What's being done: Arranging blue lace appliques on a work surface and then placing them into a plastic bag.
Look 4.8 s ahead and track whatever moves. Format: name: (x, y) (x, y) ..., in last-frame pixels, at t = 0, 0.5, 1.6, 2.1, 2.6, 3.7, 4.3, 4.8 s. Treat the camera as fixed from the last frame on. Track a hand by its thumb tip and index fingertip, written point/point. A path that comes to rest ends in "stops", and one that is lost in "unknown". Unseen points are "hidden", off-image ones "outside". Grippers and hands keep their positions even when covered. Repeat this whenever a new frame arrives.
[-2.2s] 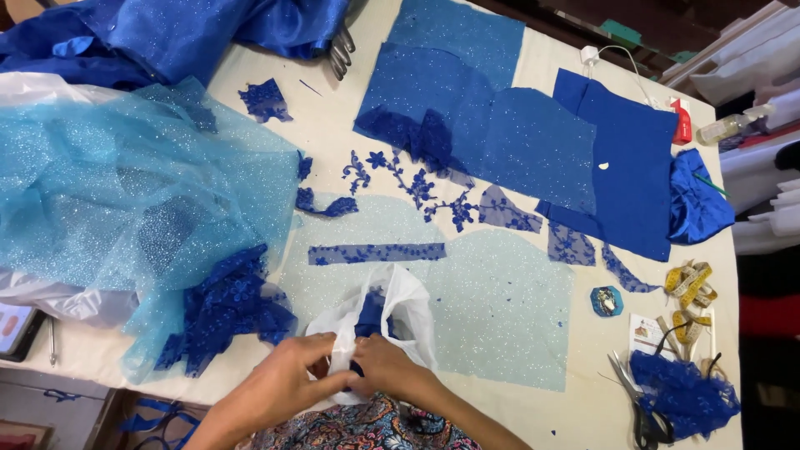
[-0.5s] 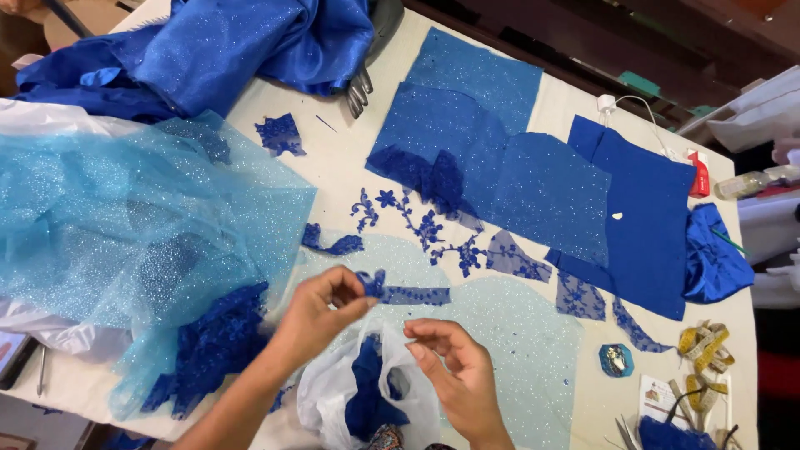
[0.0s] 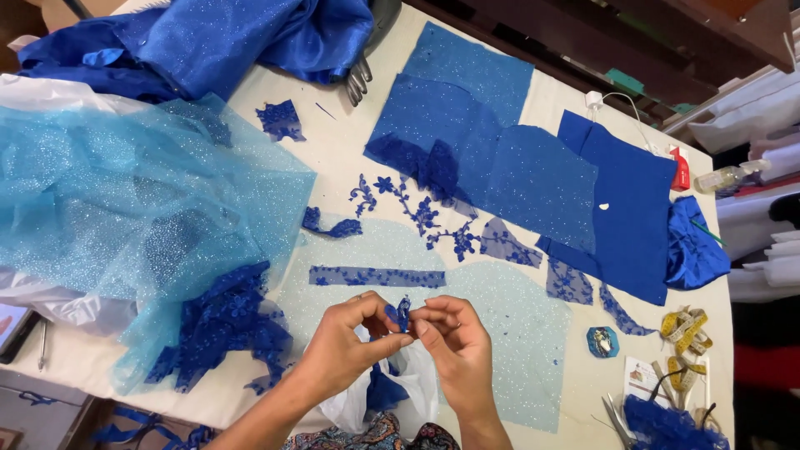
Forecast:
small curled blue lace applique: (400, 312) (402, 321) (410, 329) (408, 329) (414, 332) (395, 311) (344, 207) (345, 161)
left hand: (412, 338)/(390, 336) (409, 343)/(391, 337) (387, 310)/(383, 305) (383, 308)/(376, 296) (428, 384)/(427, 317) (382, 301)/(396, 293) (336, 200)/(335, 193) (338, 158)/(337, 157)
right hand: (421, 323)/(427, 304) (424, 325)/(426, 309) (435, 331)/(434, 310) (429, 336)/(432, 308) (441, 330)/(433, 302) (424, 324)/(420, 294) (396, 352)/(392, 342) (422, 324)/(416, 318)

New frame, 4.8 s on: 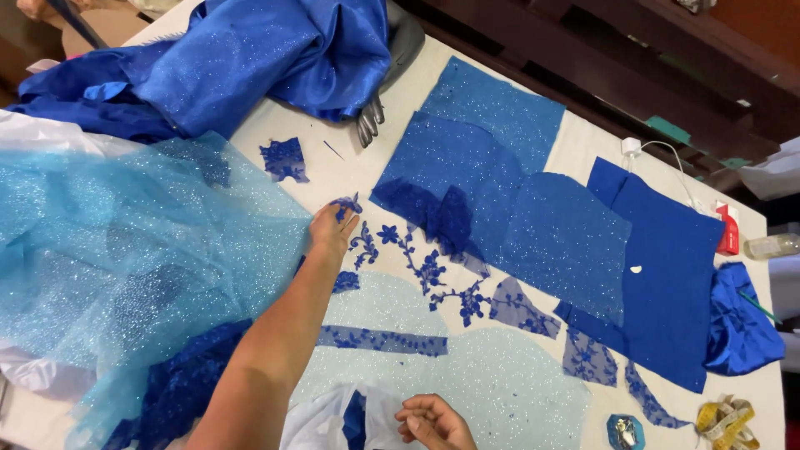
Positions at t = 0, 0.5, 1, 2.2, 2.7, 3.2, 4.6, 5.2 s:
scalloped blue lace strip: (340, 281) (340, 281) (340, 281) (326, 287) (313, 254) (308, 398) outside outside
left hand: (338, 208)/(337, 205) (322, 204)/(324, 219) (336, 235)/(339, 228) (293, 290)/(317, 282) (318, 247)/(312, 255) (314, 409)/(330, 395) outside/(350, 442) outside/(340, 418)
right hand: (409, 417)/(404, 406) (405, 411)/(399, 402) (404, 413)/(398, 404) (400, 427)/(391, 419) outside/(385, 447) outside outside outside

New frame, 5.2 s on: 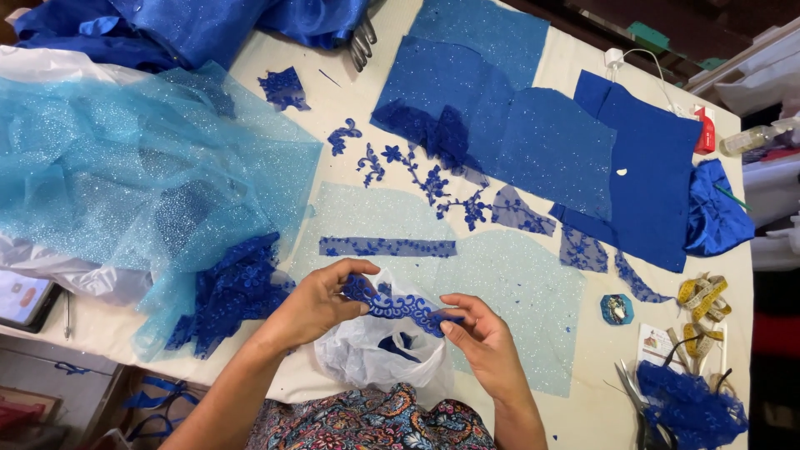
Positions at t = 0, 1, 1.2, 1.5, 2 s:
left hand: (367, 308)/(379, 273) (363, 299)/(372, 262) (361, 291)/(365, 255) (357, 281)/(353, 252) (366, 285)/(374, 287)
right hand: (445, 324)/(442, 300) (438, 325)/(435, 296) (435, 327)/(432, 297) (429, 330)/(426, 299) (419, 333)/(415, 303)

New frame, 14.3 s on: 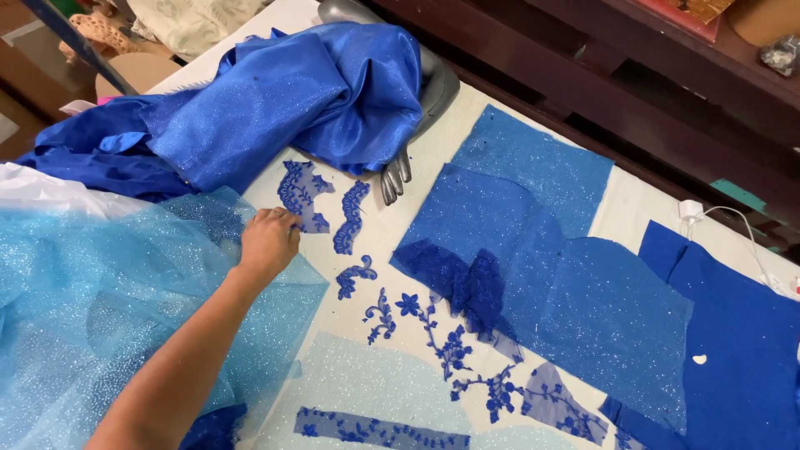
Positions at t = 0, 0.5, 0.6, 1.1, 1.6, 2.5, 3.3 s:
left hand: (297, 232)/(296, 225) (303, 262)/(285, 239) (304, 280)/(293, 255) outside outside outside outside

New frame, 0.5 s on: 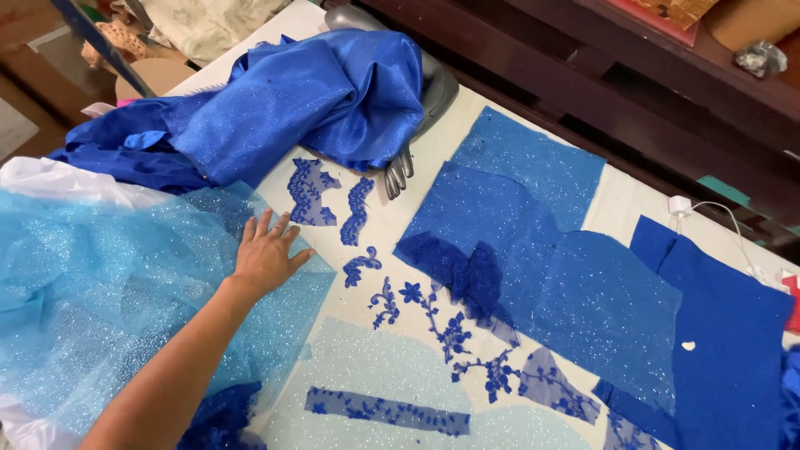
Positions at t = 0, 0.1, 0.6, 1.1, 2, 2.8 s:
left hand: (314, 250)/(296, 230) (315, 266)/(304, 244) outside outside outside outside

